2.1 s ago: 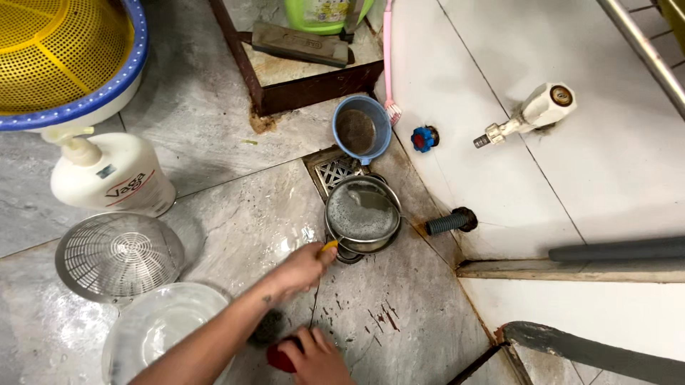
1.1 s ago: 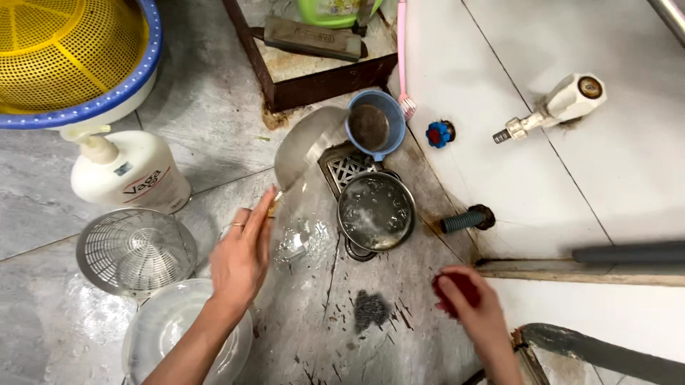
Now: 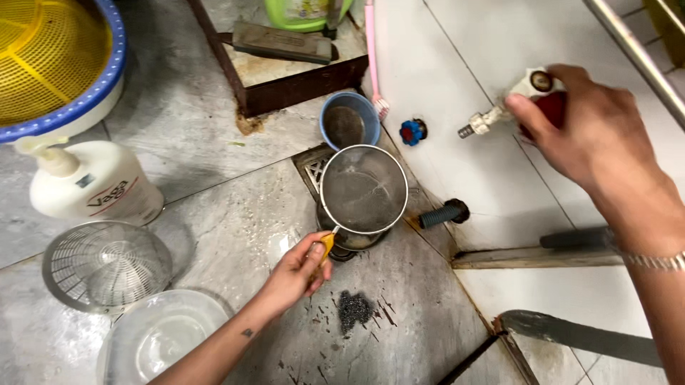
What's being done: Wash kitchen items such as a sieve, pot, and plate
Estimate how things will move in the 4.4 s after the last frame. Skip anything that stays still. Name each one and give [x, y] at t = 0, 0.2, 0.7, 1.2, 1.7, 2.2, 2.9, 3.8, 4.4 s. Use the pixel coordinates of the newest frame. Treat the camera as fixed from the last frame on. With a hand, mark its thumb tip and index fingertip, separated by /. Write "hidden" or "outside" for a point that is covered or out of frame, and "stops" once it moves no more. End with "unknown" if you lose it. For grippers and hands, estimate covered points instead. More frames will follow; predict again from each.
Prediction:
mesh sieve with yellow handle: [363, 190] [380, 180] [389, 148] [386, 202] [370, 198] [356, 177] [257, 190] stops
small dark metal pot: [353, 231] [353, 231] [353, 231] [353, 231] [353, 231] [353, 231] [359, 211] [385, 204] [398, 193]
red mesh scrubber: [547, 111] [534, 105] [553, 110] [559, 115] [557, 115] [550, 109] [545, 112] [546, 116] [550, 116]
left hand: [321, 249]/[336, 239] [340, 240]/[350, 223] [359, 214]/[365, 194] [350, 258]/[360, 247] [327, 244]/[333, 234] [327, 234]/[326, 221] [344, 234]/[332, 235] [365, 225]/[364, 228] [367, 222]/[375, 230]
right hand: [512, 99]/[548, 72] [505, 98]/[548, 92] [522, 112]/[527, 70] [526, 116]/[531, 83] [523, 117]/[531, 79] [511, 99]/[551, 109] [510, 101]/[547, 103] [513, 100]/[545, 96] [515, 102]/[545, 94]

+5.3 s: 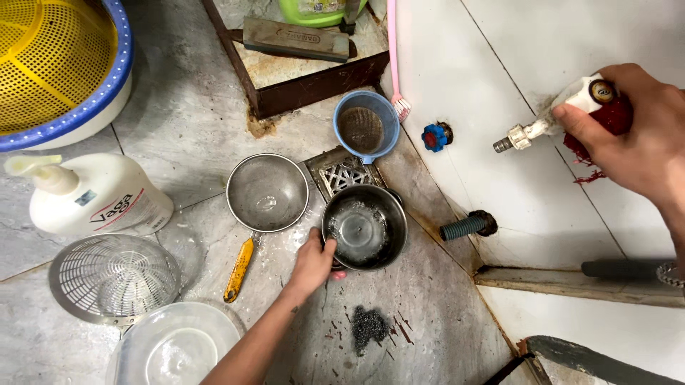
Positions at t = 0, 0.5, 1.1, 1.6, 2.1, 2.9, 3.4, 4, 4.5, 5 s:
small dark metal pot: [364, 227] [376, 230] [363, 204] [362, 214] [366, 216] stops
red mesh scrubber: [606, 122] [611, 120] [610, 120] [607, 122] [594, 122] [443, 178] [276, 194] [135, 174] [123, 175] [132, 174]
left hand: [330, 240]/[327, 235] [346, 238]/[343, 234] [333, 212]/[331, 212] [334, 229]/[330, 224] [339, 234]/[335, 227] [286, 260]/[284, 261] outside [41, 82]/[63, 100] [68, 99]/[67, 100] [76, 103]/[71, 99]
right hand: [561, 108]/[594, 90] [563, 121]/[571, 86] [564, 120]/[577, 78] [563, 118]/[580, 83] [545, 113]/[613, 98] [443, 150]/[432, 170] [260, 196]/[262, 171] [146, 136]/[141, 123] [143, 129]/[122, 134] [161, 131]/[124, 134]

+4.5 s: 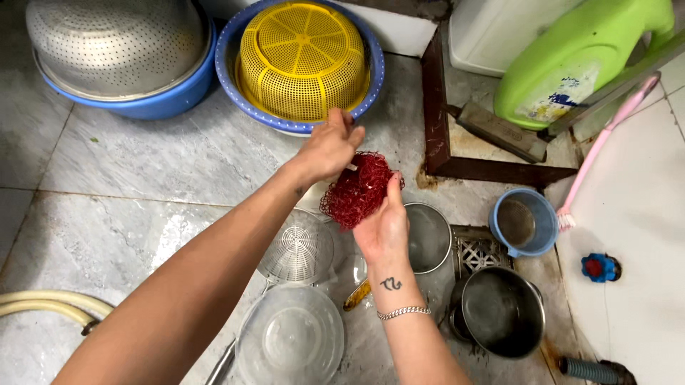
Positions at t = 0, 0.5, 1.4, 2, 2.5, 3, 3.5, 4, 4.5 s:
mesh sieve with yellow handle: [422, 240] [422, 240] [422, 240] [401, 267] [403, 301] [396, 303] [390, 318] [393, 322] [397, 321]
red mesh scrubber: [358, 189] [361, 190] [424, 240] [461, 290] [390, 312] [409, 304] [387, 304] [381, 304] [376, 311]
left hand: [363, 130]/[352, 126] [363, 133]/[355, 127] [376, 248]/[373, 240] [382, 315]/[379, 325] [374, 349]/[367, 353] [370, 348]/[360, 351] [366, 364]/[362, 372] [370, 368]/[371, 383] [374, 367]/[375, 379]
right hand: [397, 168]/[368, 160] [401, 172]/[368, 160] [464, 223]/[437, 207] [487, 271]/[460, 277] [388, 324]/[394, 300] [416, 317]/[422, 299] [396, 298]/[394, 296] [388, 304]/[385, 294] [385, 311]/[381, 301]

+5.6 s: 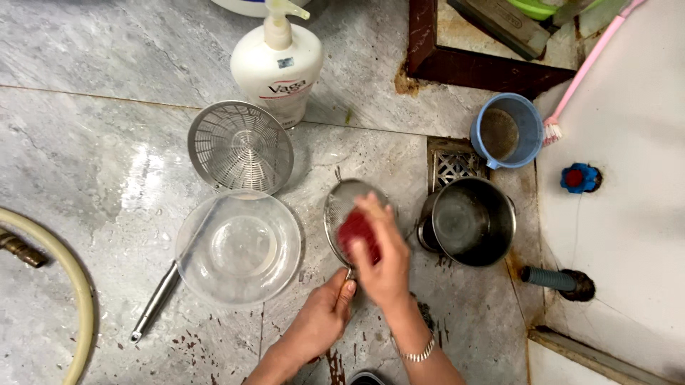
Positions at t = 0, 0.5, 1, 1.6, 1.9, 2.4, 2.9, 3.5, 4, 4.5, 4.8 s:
mesh sieve with yellow handle: [358, 222] [370, 230] [368, 228] [365, 229] [362, 241] [364, 244] [371, 234] [340, 228] [361, 236] [335, 221] [331, 239]
red mesh scrubber: [359, 235] [366, 209] [336, 225] [352, 239] [365, 218] [368, 225] [423, 215] [421, 258] [390, 272] stops
steel wool scourer: [424, 315] [424, 315] [424, 315] [424, 315] [424, 315] [424, 315] [424, 315] [424, 315] [423, 317] [387, 239] [377, 246]
left hand: [355, 285]/[354, 294] [358, 293]/[353, 295] [353, 289]/[353, 276] [351, 282]/[351, 291] [354, 290]/[347, 309] [357, 294]/[364, 299] [356, 290]/[355, 302] [329, 276]/[333, 295] [344, 280]/[349, 287] [289, 230]/[292, 226] [252, 199]/[275, 248]
right hand: [356, 236]/[358, 206] [374, 194]/[378, 186] [334, 242]/[333, 216] [353, 266]/[345, 250] [376, 213]/[379, 197] [375, 220]/[375, 201] [420, 214]/[427, 206] [404, 259]/[418, 241] [404, 322]/[421, 306] [375, 246]/[401, 214] [374, 238]/[378, 218]

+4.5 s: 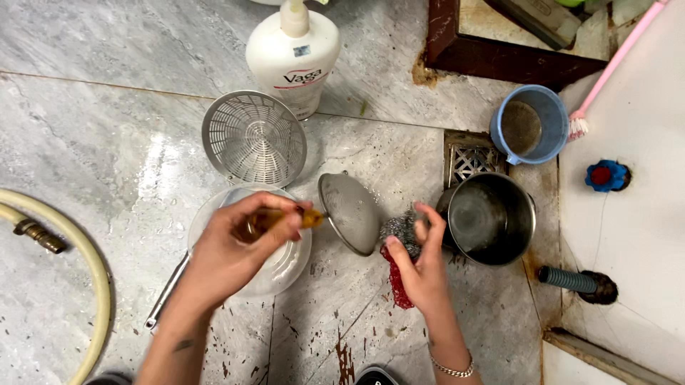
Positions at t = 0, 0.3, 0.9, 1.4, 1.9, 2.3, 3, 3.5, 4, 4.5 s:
mesh sieve with yellow handle: [348, 214] [344, 232] [361, 247] [362, 254] [363, 263] [364, 264] [373, 262] [371, 269] stops
steel wool scourer: [401, 234] [391, 240] [361, 255] [379, 259] [392, 254] [396, 257] [414, 253] [399, 263] stops
left hand: [302, 223]/[304, 218] [265, 189]/[287, 240] [319, 192]/[331, 245] [326, 203]/[334, 257] [323, 215]/[332, 267] [338, 218]/[338, 272] [347, 230]/[348, 278] [349, 236]/[350, 280] [352, 233]/[351, 282] [347, 226]/[351, 276]
right hand: [388, 240]/[415, 208] [387, 233]/[391, 212] [347, 256]/[349, 238] [359, 253]/[362, 243] [374, 245]/[381, 237] [377, 247]/[376, 239] [397, 240]/[406, 238] [380, 254]/[379, 249] [384, 253]/[384, 250] [378, 250]/[380, 250]

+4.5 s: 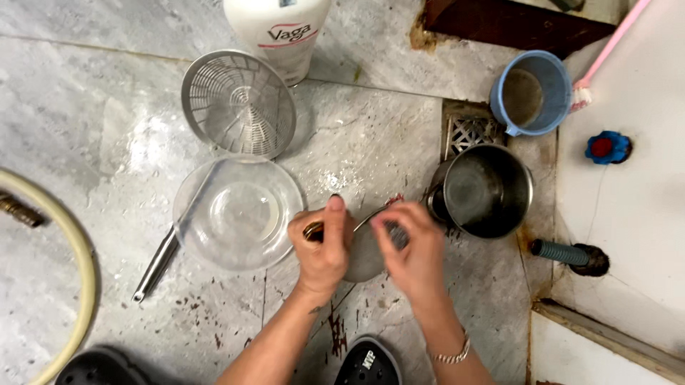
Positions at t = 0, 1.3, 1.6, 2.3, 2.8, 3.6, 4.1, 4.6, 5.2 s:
mesh sieve with yellow handle: [367, 247] [347, 264] [358, 277] [363, 277] [363, 281] stops
steel wool scourer: [396, 234] [375, 237] [384, 234] [370, 233] [373, 232] [394, 229] [397, 248] [386, 246] [381, 248]
left hand: [340, 198]/[344, 250] [330, 148]/[316, 184] [360, 175]/[350, 175] [377, 285]/[343, 246] [373, 290]/[345, 258] [374, 288]/[346, 255] [371, 288]/[346, 259] [372, 287]/[347, 259] [374, 291]/[340, 260]
right hand: [372, 224]/[374, 224] [350, 236]/[355, 223] [369, 241]/[377, 221] [356, 239]/[362, 232] [364, 237]/[368, 230] [379, 233]/[377, 229] [384, 249]/[384, 248] [372, 245]/[374, 244] [374, 250]/[372, 243]

